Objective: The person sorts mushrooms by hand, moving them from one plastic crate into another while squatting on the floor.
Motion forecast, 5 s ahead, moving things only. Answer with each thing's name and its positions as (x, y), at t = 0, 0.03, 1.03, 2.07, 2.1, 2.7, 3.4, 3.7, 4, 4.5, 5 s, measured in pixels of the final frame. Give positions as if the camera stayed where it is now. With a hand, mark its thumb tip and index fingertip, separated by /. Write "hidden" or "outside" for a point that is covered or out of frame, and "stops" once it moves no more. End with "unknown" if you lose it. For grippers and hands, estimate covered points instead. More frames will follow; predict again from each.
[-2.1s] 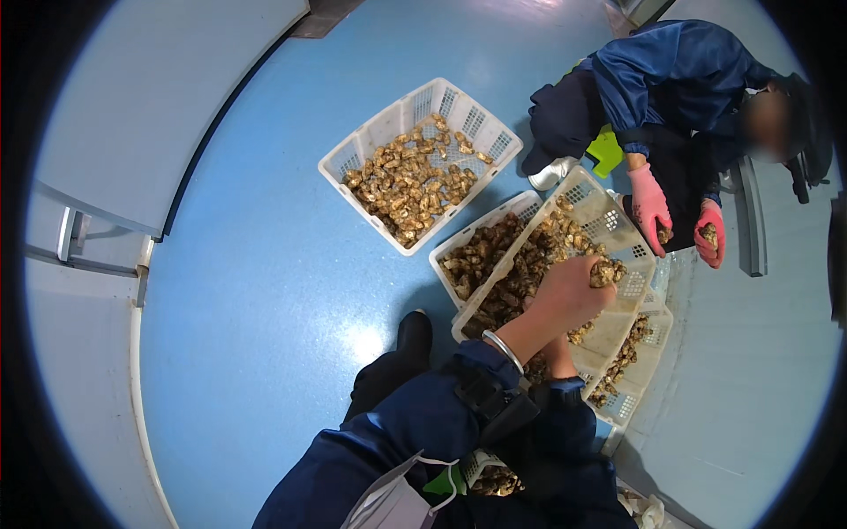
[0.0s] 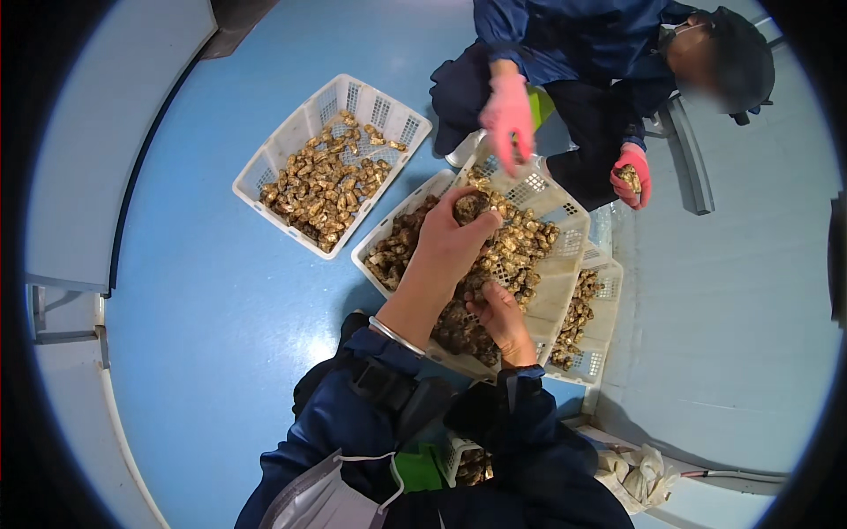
handful of brown mushrooms: (470, 208) (470, 208) (466, 207) (457, 201) (456, 201) (487, 238) (465, 205) (466, 207) (479, 216) (480, 216) (472, 217)
brown mushroom: hidden hidden hidden hidden hidden hidden hidden (493, 279) (505, 270) (583, 281) hidden
left hand: (500, 219)/(482, 193) (501, 219)/(483, 193) (496, 218)/(477, 195) (486, 208)/(468, 188) (485, 208)/(468, 188) (507, 253)/(480, 219) (495, 218)/(476, 194) (491, 222)/(471, 191) (496, 234)/(475, 198) stops
right hand: (488, 285)/(480, 287) (489, 285)/(481, 287) (505, 284)/(496, 284) (447, 283)/(454, 274) (454, 283)/(459, 276) (501, 269)/(499, 256) (468, 284)/(480, 284) (489, 282)/(492, 276) (505, 277)/(509, 256) (593, 286)/(590, 285) (549, 285)/(549, 273)

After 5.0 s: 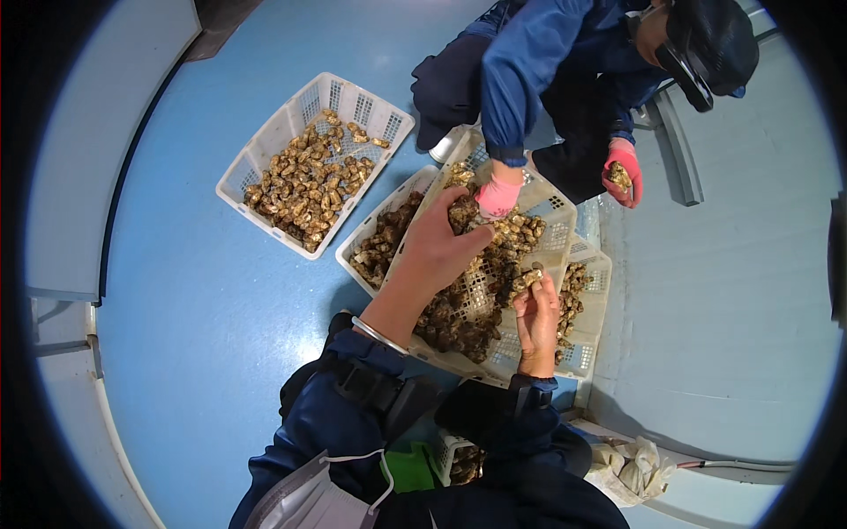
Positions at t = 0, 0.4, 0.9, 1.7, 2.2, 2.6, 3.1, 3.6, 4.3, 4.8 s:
handful of brown mushrooms: (463, 214) (462, 213) (471, 212) (474, 218) (474, 218) (481, 219) (472, 217) stops
brown mushroom: (527, 280) (602, 290) hidden hidden hidden hidden hidden hidden hidden hidden
brown mushroom: hidden hidden hidden (500, 287) (608, 300) hidden hidden hidden hidden hidden
right hand: (541, 282)/(541, 270) (592, 294)/(588, 287) (467, 293)/(477, 292) (502, 290)/(505, 278) (587, 291)/(583, 283) (484, 325)/(486, 322) (489, 307)/(488, 306) (512, 295)/(503, 294) (562, 298)/(554, 294) (496, 323)/(495, 322)

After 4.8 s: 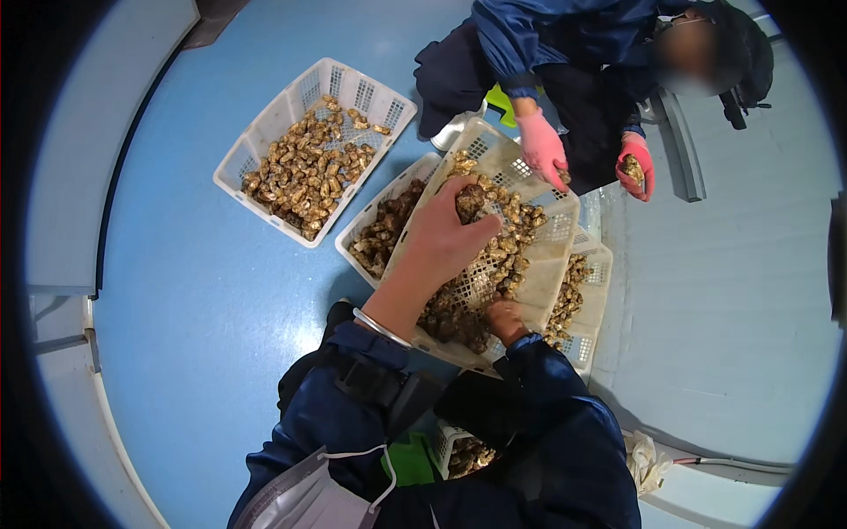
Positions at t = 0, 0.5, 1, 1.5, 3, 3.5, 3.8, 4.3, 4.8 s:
handful of brown mushrooms: (470, 201) (471, 205) (454, 211) (460, 217) (541, 288) (538, 313) (523, 300) (524, 281) (509, 268)
brown mushroom: hidden (529, 310) (544, 289) (575, 277) (553, 326) (565, 295) (551, 295) hidden hidden
left hand: (496, 221)/(472, 187) (499, 225)/(476, 190) (450, 178)/(469, 183) (483, 227)/(471, 188) (547, 286)/(549, 258) (558, 319)/(561, 286) (548, 307)/(547, 283) (544, 255)/(543, 252) (526, 239)/(529, 231)
right hand: (493, 312)/(492, 310) (537, 317)/(530, 298) (550, 299)/(549, 287) (582, 285)/(570, 273) (581, 294)/(558, 293) (585, 293)/(578, 284) (578, 295)/(564, 287) (516, 308)/(516, 296) (482, 324)/(481, 323)

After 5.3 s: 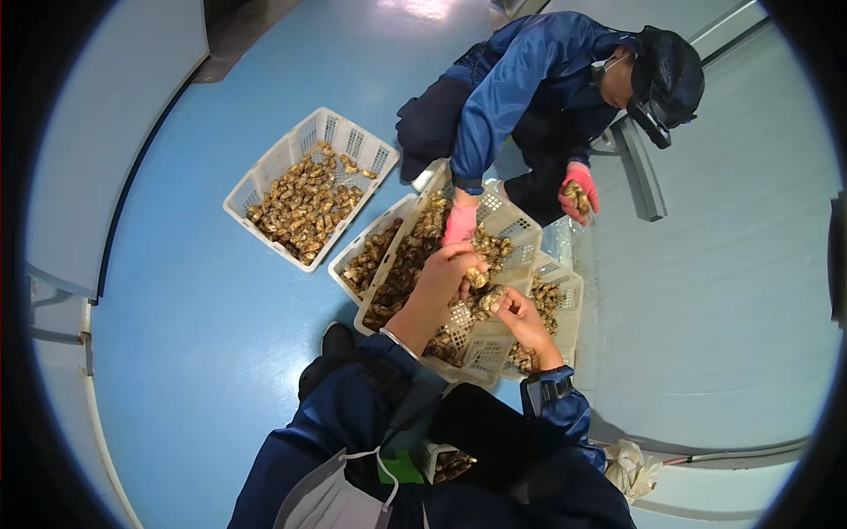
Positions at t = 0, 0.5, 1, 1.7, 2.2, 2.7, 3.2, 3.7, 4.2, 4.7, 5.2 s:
handful of brown mushrooms: (474, 276) (476, 273) (477, 262) (467, 259) (471, 267) (471, 270) (479, 276) (472, 275) (479, 277) (480, 273) (465, 266)
brown mushroom: (491, 300) (497, 281) (477, 267) (476, 254) hidden hidden hidden hidden hidden hidden hidden
brown mushroom: hidden hidden hidden hidden (495, 312) (516, 303) hidden hidden hidden hidden hidden
brown mushroom: hidden hidden hidden hidden hidden hidden hidden hidden hidden (464, 329) (491, 293)
left hand: (478, 258)/(480, 255) (492, 269)/(483, 269) (473, 238)/(477, 248) (460, 226)/(484, 237) (468, 245)/(473, 246) (474, 254)/(479, 255) (470, 244)/(486, 257) (472, 240)/(484, 251) (475, 242)/(487, 253) (466, 237)/(481, 248) (456, 229)/(476, 244)
right hand: (495, 308)/(494, 301) (496, 295)/(517, 262) (470, 317)/(472, 301) (475, 334)/(469, 326) (498, 311)/(486, 308) (505, 309)/(517, 311) (480, 286)/(481, 289) (447, 342)/(438, 329) (447, 346)/(440, 338) (452, 331)/(455, 328) (499, 294)/(495, 280)

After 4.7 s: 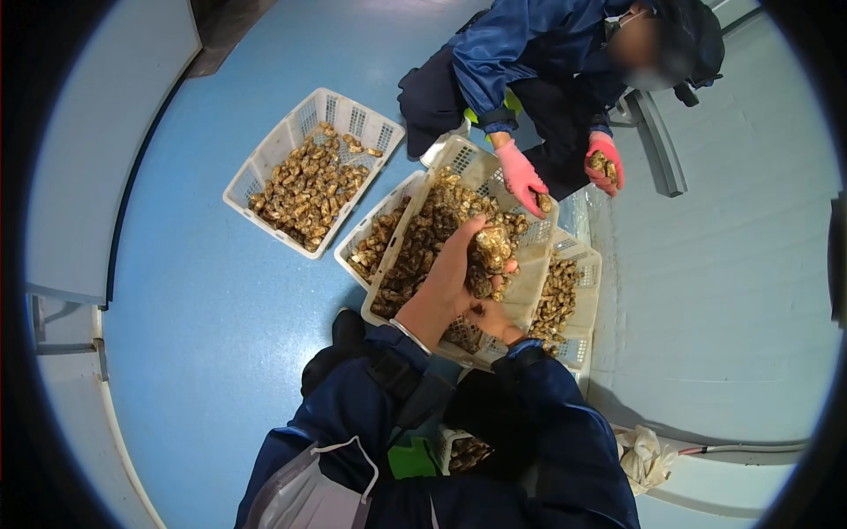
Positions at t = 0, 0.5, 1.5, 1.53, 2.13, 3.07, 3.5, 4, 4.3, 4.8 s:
handful of brown mushrooms: (490, 255) (472, 247) stops
brown mushroom: (476, 311) (503, 274) hidden hidden hidden hidden hidden hidden hidden hidden
brown mushroom: hidden hidden hidden hidden (497, 316) (526, 287) hidden hidden hidden hidden
brown mushroom: hidden hidden hidden hidden hidden hidden hidden hidden (478, 300) (512, 288)
left hand: (473, 215)/(490, 227) (461, 207)/(484, 223) (452, 206)/(478, 217) (454, 207)/(479, 216) stops
right hand: (464, 313)/(467, 310) (512, 275)/(508, 260) (450, 338)/(449, 328) (454, 337)/(452, 326) (500, 305)/(486, 306) (528, 295)/(525, 286) (496, 326)/(491, 314) (462, 341)/(465, 338) (477, 313)/(479, 307) (526, 292)/(510, 282)

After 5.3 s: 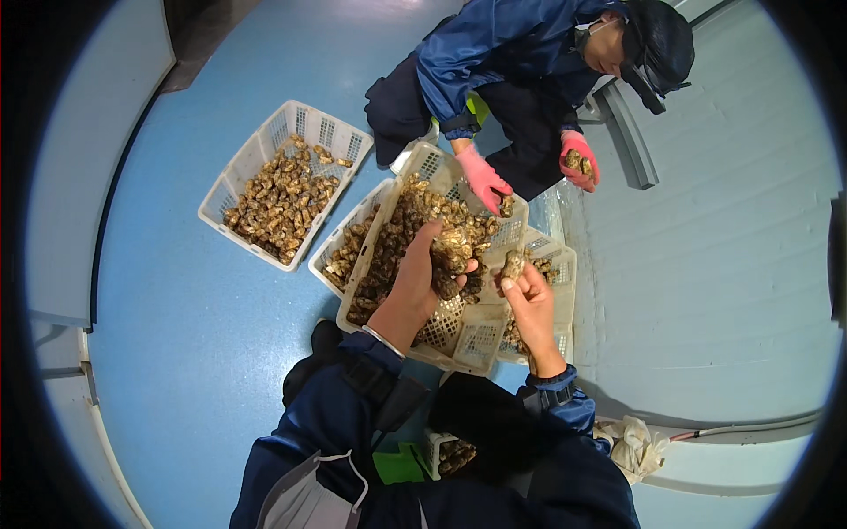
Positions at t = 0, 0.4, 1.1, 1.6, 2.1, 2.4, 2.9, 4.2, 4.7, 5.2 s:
brown mushroom: hidden hidden hidden hidden hidden hidden (448, 287) (475, 264) (546, 300) hidden
left hand: (439, 221)/(459, 230) (434, 224)/(463, 231) (303, 191)/(319, 200) (400, 204)/(399, 202) (451, 260)/(445, 239) (432, 243)/(428, 213) (433, 219)/(427, 209) (458, 259)/(449, 247) (452, 249)/(442, 233) (454, 251)/(453, 243)
right hand: (501, 282)/(504, 257) (469, 275)/(478, 242) (435, 306)/(438, 292) (416, 297)/(422, 286) (450, 272)/(447, 264) (412, 322)/(411, 307) (454, 284)/(448, 276) (483, 264)/(472, 257) (560, 290)/(557, 287) (479, 247)/(466, 239)

